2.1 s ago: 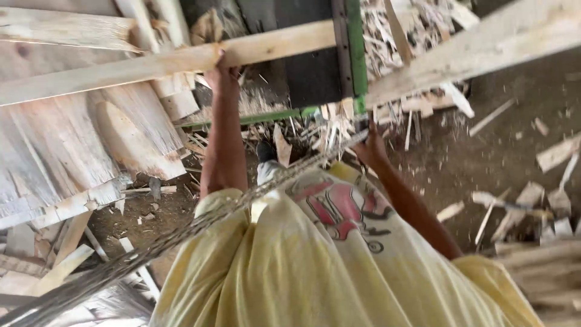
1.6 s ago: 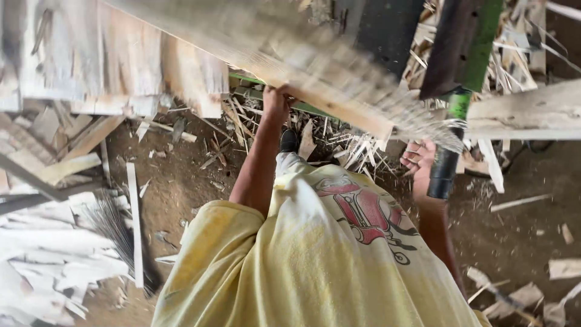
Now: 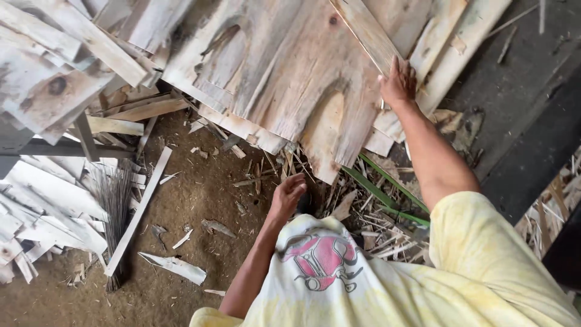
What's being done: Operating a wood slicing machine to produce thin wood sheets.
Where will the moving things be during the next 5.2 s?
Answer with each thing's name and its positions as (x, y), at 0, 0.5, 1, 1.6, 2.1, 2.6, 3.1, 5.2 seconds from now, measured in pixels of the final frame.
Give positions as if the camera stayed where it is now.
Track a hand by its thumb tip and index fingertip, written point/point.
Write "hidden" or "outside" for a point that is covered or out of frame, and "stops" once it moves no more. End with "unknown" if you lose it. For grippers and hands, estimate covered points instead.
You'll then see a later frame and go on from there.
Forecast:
green cutter lever with blade and black handle: (565, 245) (565, 245) (565, 245) (565, 249) outside (534, 245) (541, 245) outside
braided rope: (424, 180) (424, 180) (424, 180) (393, 197) outside outside outside hidden
tan veneer strip with ragged end: (368, 35) (396, 26) (468, 161) (474, 185) (495, 179) (482, 157) (480, 168) hidden
left hand: (305, 186)/(303, 176) (332, 162)/(329, 150) (410, 170)/(411, 166) (438, 160)/(439, 163) (476, 155)/(472, 152) (466, 147)/(467, 142) (477, 177)/(468, 170) (122, 34)/(127, 17)
right hand: (379, 78)/(397, 54) (410, 66)/(413, 65) (400, 213)/(397, 210) outside/(539, 320) outside (491, 310)/(513, 304) (500, 311)/(517, 307) (406, 135)/(423, 126)

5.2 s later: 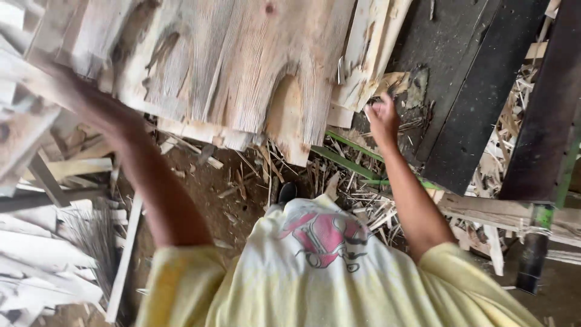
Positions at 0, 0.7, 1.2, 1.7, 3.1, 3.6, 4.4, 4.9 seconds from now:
green cutter lever with blade and black handle: (546, 145) (546, 145) (546, 145) (546, 145) (558, 158) (553, 166) outside (549, 167)
braided rope: hidden hidden outside outside (543, 274) (498, 261) (535, 294) (389, 248)
veneer strip with dark knot hole: (386, 41) (391, 4) (409, 30) (533, 108) (504, 124) (503, 124) (483, 148) (494, 134)
left hand: (55, 69)/(58, 50) (285, 136)/(282, 127) (397, 110)/(384, 97) (457, 155)/(458, 136) (444, 185)/(443, 171) (449, 170)/(450, 154) (446, 169)/(451, 154) (444, 164)/(458, 158)
right hand: (368, 109)/(382, 96) (372, 74)/(379, 71) (366, 195)/(374, 189) (415, 227)/(426, 203) (506, 261)/(510, 236) (502, 257)/(522, 230) (531, 251)/(542, 241) (480, 244)/(483, 234)

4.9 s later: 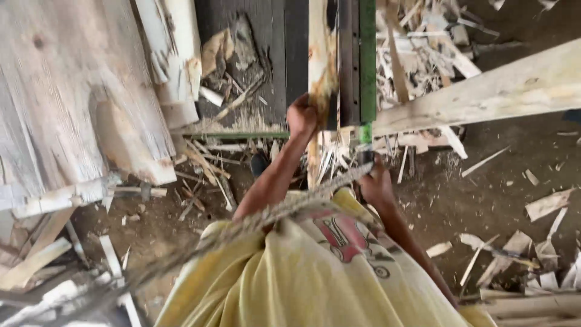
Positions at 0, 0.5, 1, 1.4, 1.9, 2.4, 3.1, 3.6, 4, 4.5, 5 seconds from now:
green cutter lever with blade and black handle: (359, 73) (375, 64) (375, 64) (375, 64) (369, 72) (368, 85) (371, 76) (367, 77) (368, 74) stops
braided rope: (227, 236) (273, 243) (273, 243) (273, 243) (311, 245) (300, 258) (265, 244) (236, 249) (228, 239) (231, 237) (229, 242)
veneer strip with dark knot hole: (322, 55) (324, 48) (290, 69) (143, 26) (225, 60) (232, 57) (277, 66) (275, 75) (299, 71) (303, 67) (309, 69)
left hand: (305, 104)/(315, 92) (315, 89)/(315, 84) (238, 1)/outside (148, 34)/(128, 27) (239, 64)/(221, 60) (253, 61)/(234, 60) (264, 68)/(251, 51) (281, 127)/(274, 124) (295, 124)/(290, 114) (297, 127)/(290, 105) (303, 125)/(295, 107)
right hand: (357, 170)/(360, 158) (313, 156)/(317, 134) (339, 163)/(337, 161) (380, 128)/(379, 126) (363, 177)/(390, 135) (368, 171)/(379, 153) (363, 166)/(370, 154) (359, 162)/(372, 148) (357, 163)/(368, 152) (356, 169)/(359, 158) (355, 167)/(365, 154)

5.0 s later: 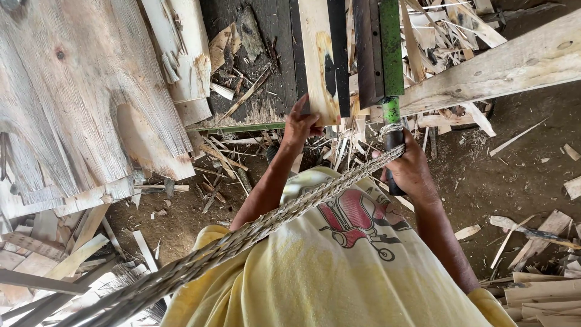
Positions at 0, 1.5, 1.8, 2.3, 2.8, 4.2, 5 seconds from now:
green cutter lever with blade and black handle: (379, 55) (385, 65) (398, 61) (369, 65) (376, 59) (368, 60) (380, 65)
braided rope: (250, 234) (312, 238) (376, 243) (265, 238) (239, 237) (268, 237) (316, 234)
veneer strip with dark knot hole: (319, 56) (279, 66) (285, 62) (271, 60) (292, 73) (339, 58) (341, 65)
left hand: (316, 114)/(307, 97) (293, 70)/(290, 67) (304, 68)/(298, 65) (298, 61)/(290, 58) (297, 88)/(284, 78) (322, 64)/(324, 33) (322, 63)/(323, 34)
right hand: (371, 154)/(381, 140) (384, 169)/(391, 139) (394, 165)/(407, 138) (373, 164)/(389, 139) (379, 165)/(383, 144) (378, 164)/(389, 136) (384, 159)/(396, 138)

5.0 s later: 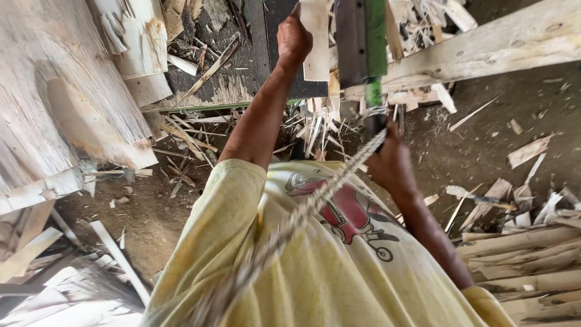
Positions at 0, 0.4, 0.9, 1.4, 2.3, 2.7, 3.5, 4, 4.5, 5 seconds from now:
green cutter lever with blade and black handle: (363, 41) (344, 45) (350, 46) hidden hidden hidden hidden hidden hidden hidden
braided rope: (295, 223) (207, 226) (193, 190) hidden hidden hidden hidden hidden hidden hidden
veneer strip with dark knot hole: (316, 38) (316, 34) (248, 45) (212, 98) hidden hidden hidden hidden hidden hidden
wide knotted veneer sheet with arched notches: (32, 73) (32, 73) (32, 73) (32, 73) (32, 73) (32, 73) (32, 73) outside outside outside
left hand: (295, 34)/(296, 0) (299, 35)/(297, 3) (261, 61)/(246, 53) (221, 123)/(215, 107) (25, 172)/outside (33, 173)/outside (34, 169)/outside outside outside outside
right hand: (363, 144)/(375, 121) (341, 142)/(355, 127) (348, 141)/(359, 123) (294, 137)/(293, 137) (110, 152)/(106, 116) (125, 144)/(120, 111) (109, 138)/(122, 95) (94, 106)/(128, 79) (84, 137)/(146, 108) (99, 139)/(144, 122)

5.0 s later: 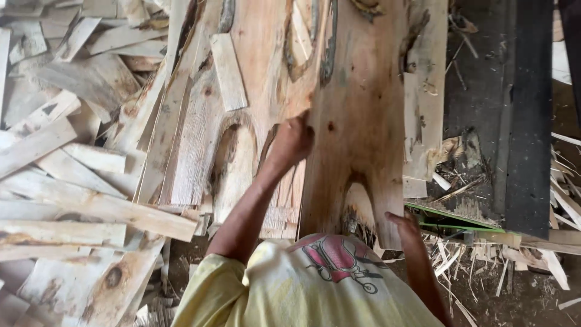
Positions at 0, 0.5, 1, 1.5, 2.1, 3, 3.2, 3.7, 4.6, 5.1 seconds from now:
wide knotted veneer sheet with arched notches: (350, 118) (366, 78) (373, 101) (372, 79) (391, 84) (369, 109) (365, 111) (365, 128) (357, 114) (243, 88)
left hand: (304, 129)/(306, 116) (314, 91)/(316, 78) (331, 81)/(337, 79) (339, 39)/(345, 40) (322, 127)/(301, 119) (319, 132)/(318, 124) (309, 147)/(306, 140) (312, 136)/(314, 133) (319, 141)/(315, 138) (154, 122)/(150, 114)
right hand: (386, 214)/(405, 212) (403, 185)/(411, 178) (349, 210)/(364, 173) (373, 208)/(379, 185) (472, 185)/(467, 169) (386, 227)/(390, 211) (384, 224)/(386, 213) (400, 220)/(409, 214) (371, 218)/(369, 212) (296, 186)/(298, 177)

